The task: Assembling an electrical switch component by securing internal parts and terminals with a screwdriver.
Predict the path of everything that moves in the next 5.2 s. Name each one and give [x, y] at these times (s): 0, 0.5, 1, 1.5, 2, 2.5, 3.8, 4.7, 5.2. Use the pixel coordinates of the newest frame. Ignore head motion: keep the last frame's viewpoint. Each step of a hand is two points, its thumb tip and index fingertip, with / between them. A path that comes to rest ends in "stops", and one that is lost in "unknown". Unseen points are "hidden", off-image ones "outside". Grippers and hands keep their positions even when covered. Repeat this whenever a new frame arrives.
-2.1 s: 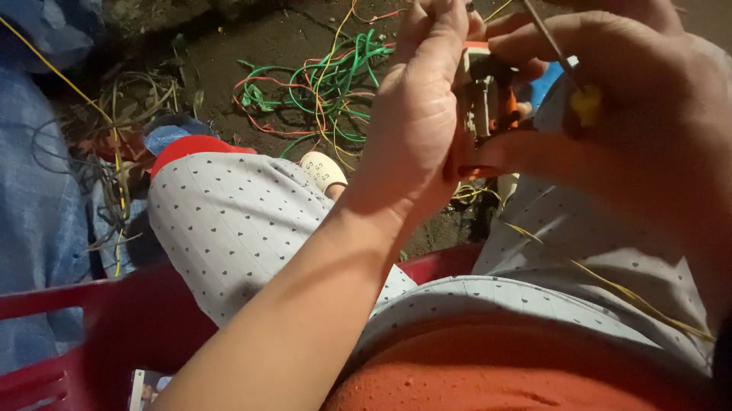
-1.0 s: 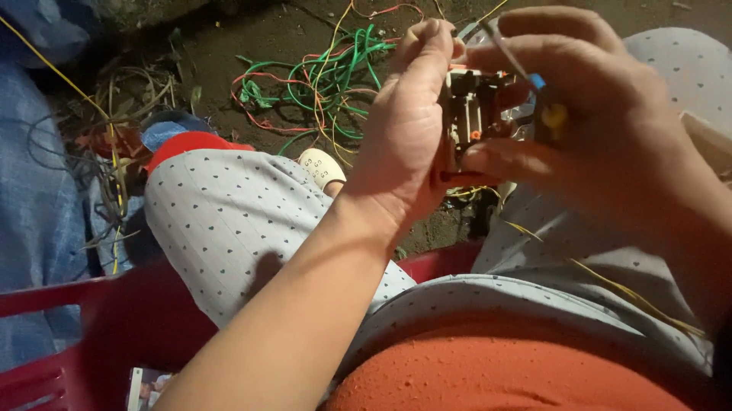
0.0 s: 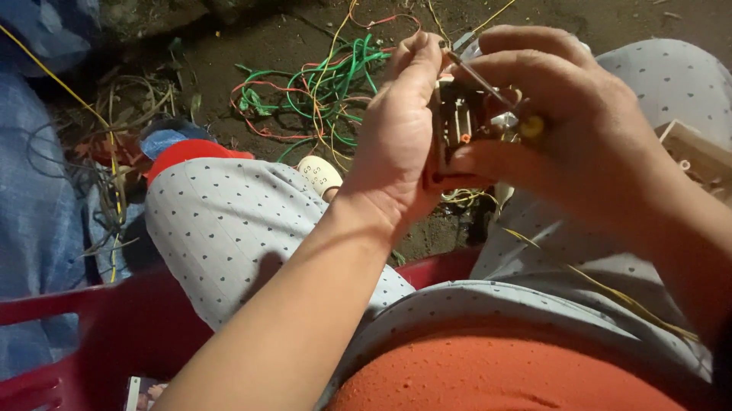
orange and white electrical switch: [461, 130] [459, 103] [446, 88] [456, 91] [458, 95] [463, 95] [434, 145] [434, 153] [428, 148]
yellow-handled screwdriver: [517, 112] [596, 53] [532, 122] [523, 106] [518, 96] [514, 101] [522, 116] [516, 119] [524, 106]
left hand: [432, 34]/[442, 61] [425, 11]/[449, 27] [403, 11]/[451, 23] [394, 2]/[424, 20] [421, 18]/[433, 41] [444, 5]/[457, 10] [417, 64]/[422, 73] [428, 70]/[434, 80] [435, 68]/[434, 80]
right hand: [468, 156]/[471, 70] [556, 99]/[523, 54] [548, 127]/[525, 110] [487, 113]/[493, 103] [485, 99]/[482, 98] [483, 107]/[481, 95] [528, 125]/[511, 109] [523, 127]/[509, 109] [542, 112]/[513, 101]

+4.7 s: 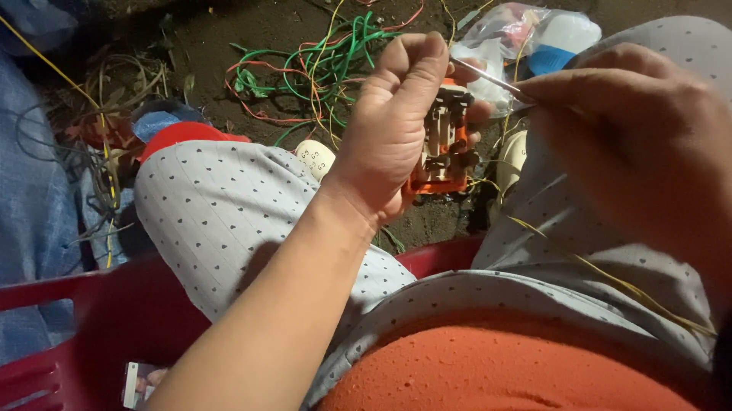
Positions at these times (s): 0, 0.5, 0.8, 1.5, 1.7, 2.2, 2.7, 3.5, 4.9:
orange and white electrical switch: [443, 137] [437, 132] [439, 130] [438, 127] [441, 127] [440, 129] [435, 118] [438, 78] [470, 64]
yellow-handled screwdriver: [533, 100] [543, 85] [546, 82] [549, 78] [550, 80] [546, 79] [547, 84] [554, 73] [543, 56]
left hand: [439, 43]/[445, 55] [447, 40]/[445, 55] [447, 36]/[449, 48] [451, 32]/[449, 36] [450, 33]/[452, 35] [447, 32]/[452, 36] [407, 6]/[445, 24] [414, 3]/[448, 5] outside
right hand: [541, 109]/[525, 88] [564, 91]/[531, 80] [565, 93]/[536, 77] [569, 89]/[534, 72] [569, 90]/[532, 75] [566, 92]/[537, 75] [565, 96]/[539, 79] [594, 118]/[562, 70] [507, 71]/[500, 58]

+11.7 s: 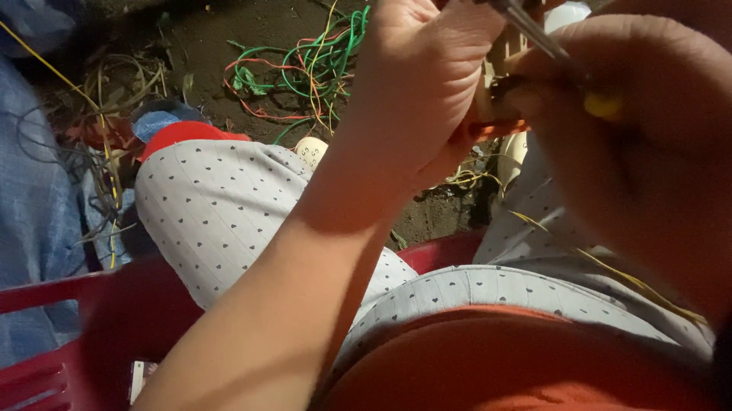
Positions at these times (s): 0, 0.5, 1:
left hand: outside/[488, 37] outside/[502, 34] outside

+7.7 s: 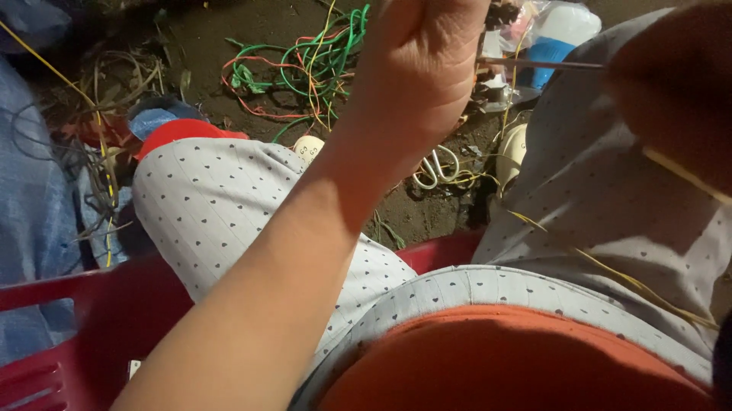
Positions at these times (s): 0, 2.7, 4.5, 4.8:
orange and white electrical switch: [483, 55] hidden [492, 63] [478, 76]
left hand: outside/[448, 28] outside/[473, 60] [503, 20]/outside outside/[446, 66]

